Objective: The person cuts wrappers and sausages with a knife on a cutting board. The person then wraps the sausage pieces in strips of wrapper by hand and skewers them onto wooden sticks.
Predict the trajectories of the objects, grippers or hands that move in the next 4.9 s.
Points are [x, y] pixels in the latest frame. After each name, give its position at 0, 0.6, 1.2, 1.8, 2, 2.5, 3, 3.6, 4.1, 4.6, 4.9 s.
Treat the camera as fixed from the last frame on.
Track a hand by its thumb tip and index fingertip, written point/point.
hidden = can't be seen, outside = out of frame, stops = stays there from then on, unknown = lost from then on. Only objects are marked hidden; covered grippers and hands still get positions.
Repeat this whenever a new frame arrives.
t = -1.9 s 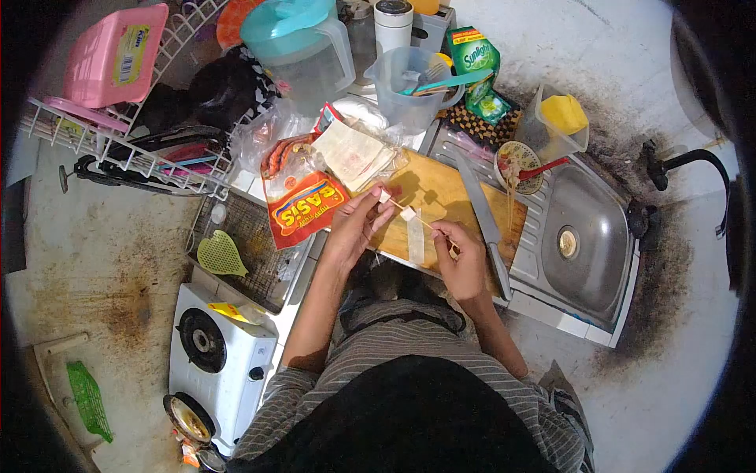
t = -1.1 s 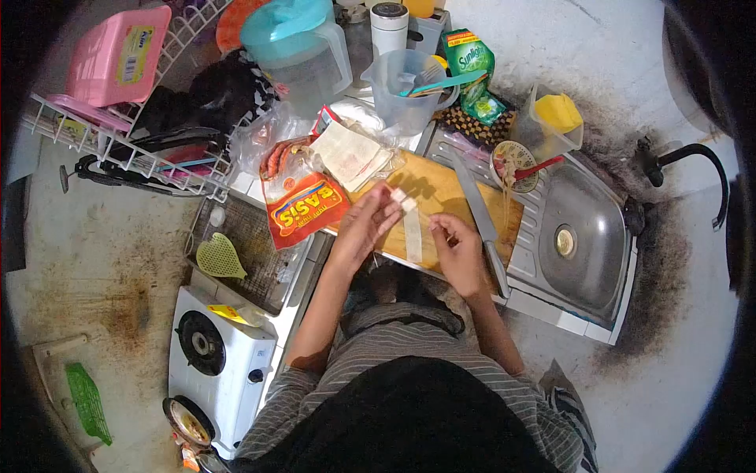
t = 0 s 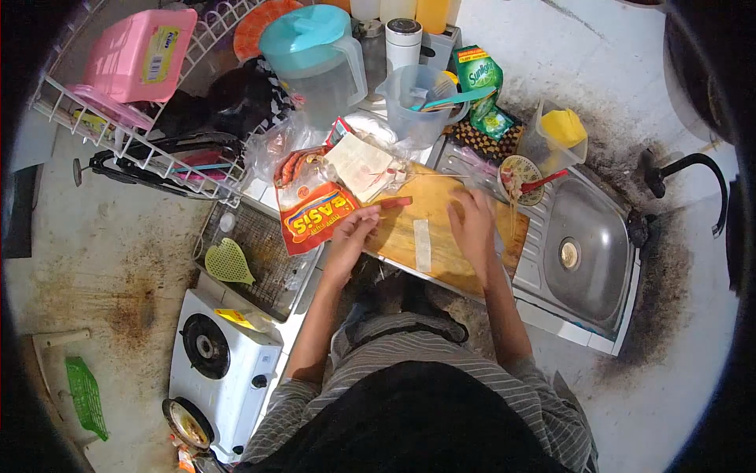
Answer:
large kitchen knife: [494, 229] [492, 233] [474, 248] [482, 261] [474, 268] [441, 273] [428, 278] [428, 303] [475, 351] [486, 232] [486, 215]
length of red sausage: [398, 202] [426, 203] [432, 201] [420, 195] stops
left hand: [368, 215]/[373, 208] [423, 212]/[423, 201] [431, 211]/[430, 201] [414, 205]/[417, 194] [413, 227]/[416, 216] [414, 232]/[416, 222] [412, 231]/[414, 222] [411, 236]/[419, 228] [416, 233]/[421, 215] [426, 229]/[424, 215] [424, 228]/[424, 213]
right hand: [452, 207]/[455, 194] [496, 281]/[509, 271] [497, 306]/[498, 284] [515, 301]/[509, 292] [507, 323]/[503, 298] [475, 337]/[470, 303] [460, 341]/[457, 304] [460, 373]/[461, 331] [490, 409]/[500, 384] [486, 277]/[501, 266] [487, 258]/[501, 246]

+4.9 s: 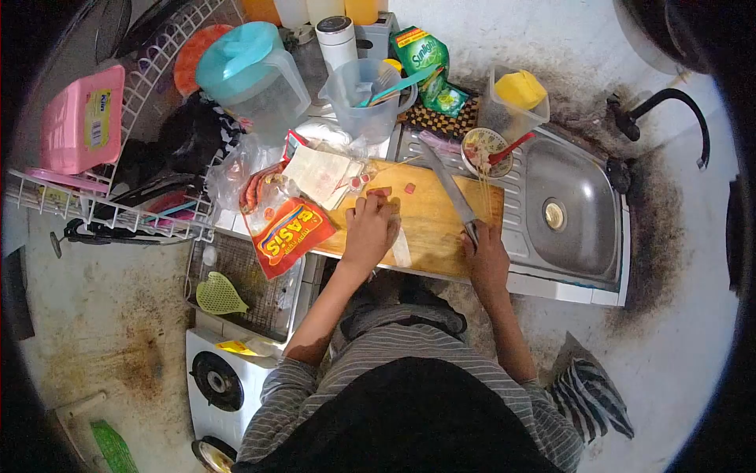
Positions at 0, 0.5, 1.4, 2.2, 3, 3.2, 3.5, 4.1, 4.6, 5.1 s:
small sausage piece: [410, 188] [410, 188] [410, 194] [407, 224] [414, 232] [413, 231] [411, 229] [415, 233] [416, 232] [409, 234]
pale wrapper strip: [398, 247] [397, 242] [395, 218] [396, 222] [411, 244] [410, 243] [409, 236] [413, 236] [414, 241] [407, 241]
left hand: [395, 223]/[391, 209] [394, 221]/[391, 211] [390, 213]/[390, 202] [392, 227]/[398, 195] [406, 226]/[411, 211] [407, 231]/[410, 212] [406, 235]/[407, 208] [406, 241]/[404, 210] [408, 244]/[407, 211] [404, 235]/[402, 213]
right hand: [466, 240]/[478, 224] [465, 237]/[482, 216] [412, 200]/[411, 189] [407, 226]/[401, 217] [413, 237]/[417, 226] [413, 242]/[415, 227] [414, 242]/[411, 224] [420, 236]/[412, 226] [417, 240]/[417, 224] [415, 246]/[412, 224]

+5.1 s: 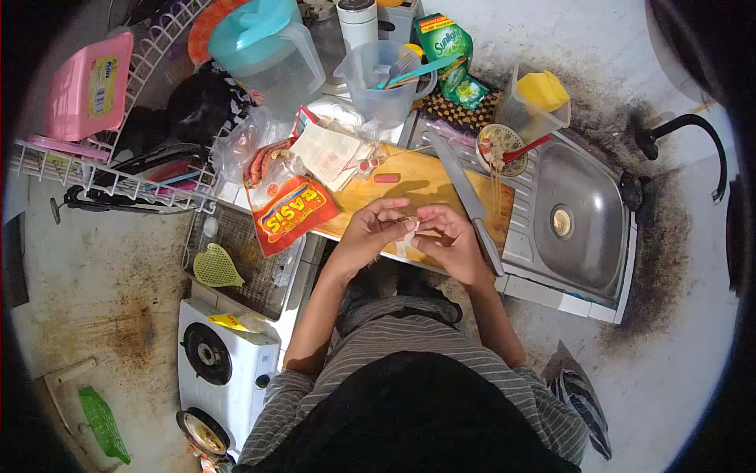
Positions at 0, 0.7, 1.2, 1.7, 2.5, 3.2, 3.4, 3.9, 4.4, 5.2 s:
wooden skewer with sausage rolls: [397, 154] [397, 154] [397, 154] [392, 152] [373, 210] [397, 209] [399, 207] [398, 204] [405, 208] [517, 171]
small sausage piece: [413, 225] [413, 229] [382, 230] [314, 220] [298, 194] [337, 188] [342, 186] [352, 185] [362, 185] hidden
pale wrapper strip: [411, 232] [413, 232] [383, 231] [314, 222] [299, 195] [339, 189] [344, 187] [352, 185] [362, 185] hidden
left hand: [408, 225]/[409, 202] [410, 237]/[414, 209] [380, 234]/[381, 212] [297, 221]/[307, 204] [288, 197]/[287, 185] [323, 187]/[323, 177] [331, 185]/[331, 171] [349, 185]/[340, 166] [366, 195]/[354, 167] [425, 174]/[425, 163]
right hand: [418, 238]/[418, 214] [423, 229]/[421, 216] [399, 238]/[396, 212] [403, 156]/[400, 152] [395, 222]/[389, 212] [419, 220]/[415, 211] [423, 218]/[418, 209] [419, 215]/[414, 207] [420, 217]/[416, 210] [521, 179]/[521, 169]

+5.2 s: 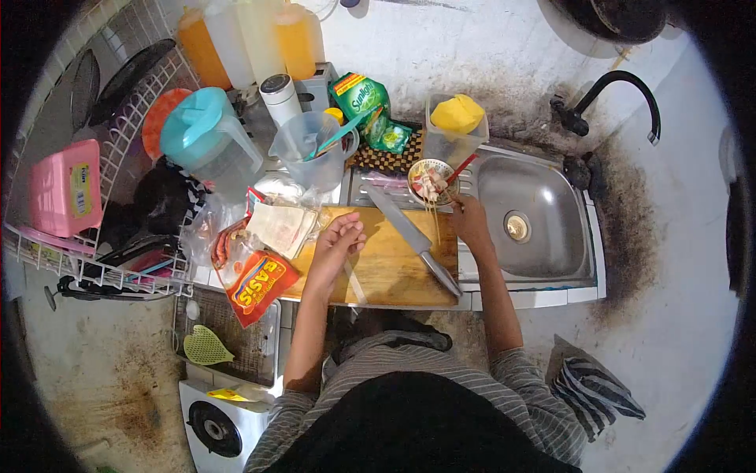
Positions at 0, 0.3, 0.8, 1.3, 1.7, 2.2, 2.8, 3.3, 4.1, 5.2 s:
large kitchen knife: [413, 236] [413, 236] [413, 236] [413, 236] [394, 268] [398, 272] [418, 260] [398, 239] stops
wooden skewer with sausage rolls: [450, 196] [435, 210] stops
length of red sausage: hidden hidden [335, 238] [346, 234] [349, 232] [354, 229] [350, 230] [336, 234] stops
small sausage piece: hidden hidden hidden hidden hidden hidden hidden [320, 271] [323, 273] [343, 270]
left hand: [358, 226]/[358, 216] [326, 234]/[328, 224] [322, 255]/[325, 242] [344, 240]/[345, 230] [347, 242]/[345, 234] [345, 246]/[343, 239] [345, 236]/[341, 228] [317, 272]/[322, 267] [323, 274]/[325, 268] [343, 276]/[335, 269]
right hand: [455, 203]/[453, 194] [451, 200]/[453, 185] [362, 281]/[361, 270] [425, 274]/[434, 254] [432, 310]/[436, 290] [435, 307]/[440, 295] [448, 301]/[448, 280] [403, 262]/[403, 244] [348, 264]/[343, 258] [350, 263]/[350, 254]

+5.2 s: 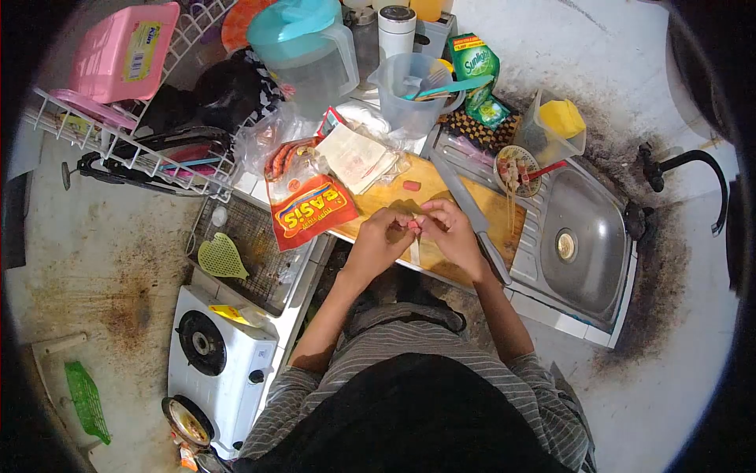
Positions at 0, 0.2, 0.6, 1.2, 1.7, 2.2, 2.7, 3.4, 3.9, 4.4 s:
small sausage piece: [412, 225] [416, 225] [424, 221] [424, 226] [430, 228] [429, 228] [430, 231] stops
pale wrapper strip: [415, 244] [415, 243] [422, 235] [422, 238] [427, 234] [424, 242] [422, 243] [424, 242] [425, 242] [430, 241]
left hand: [411, 231]/[406, 221] [419, 235]/[418, 215] [414, 226]/[416, 207] [420, 226]/[420, 208] [422, 232]/[419, 207] [422, 237]/[422, 212] stops
right hand: [422, 220]/[424, 211] [421, 226]/[424, 213] [429, 230]/[432, 211] [432, 232]/[435, 209] [433, 229]/[429, 219] [433, 232]/[431, 221] [432, 237]/[431, 225] [432, 241]/[432, 225] [436, 238]/[434, 226] [439, 235]/[430, 228]

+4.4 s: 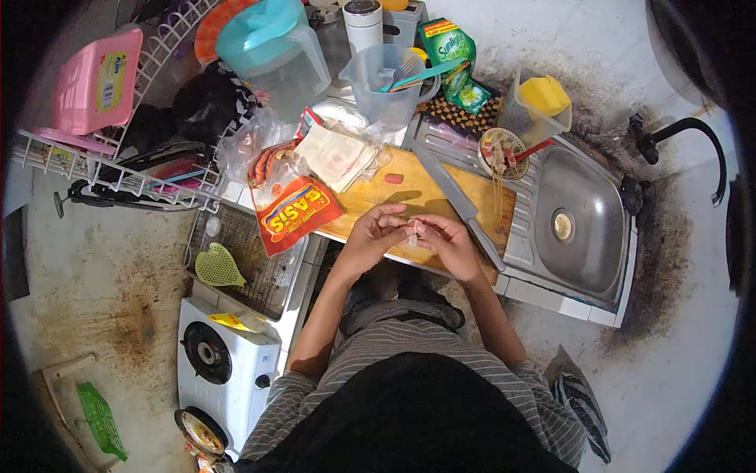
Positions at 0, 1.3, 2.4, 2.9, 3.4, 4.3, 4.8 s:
wooden skewer: hidden hidden hidden [436, 196] [442, 202] [435, 202] [402, 221]
small sausage piece: [416, 226] [415, 227] [357, 208] [357, 189] [361, 188] [359, 183] [356, 182]
pale wrapper strip: [413, 233] [415, 228] [357, 210] [357, 191] [361, 189] [359, 184] [357, 182]
left hand: [406, 230]/[405, 207] [412, 228]/[411, 209] [352, 216]/[357, 199] [343, 194]/[357, 180] [343, 190]/[357, 178] [350, 188]/[357, 173] [342, 187]/[347, 169]
right hand: [422, 226]/[414, 220] [422, 237]/[424, 222] [425, 58]/[425, 53] [535, 213]/[537, 206] [527, 219]/[530, 217] [519, 220]/[519, 221] [448, 260]/[447, 255]

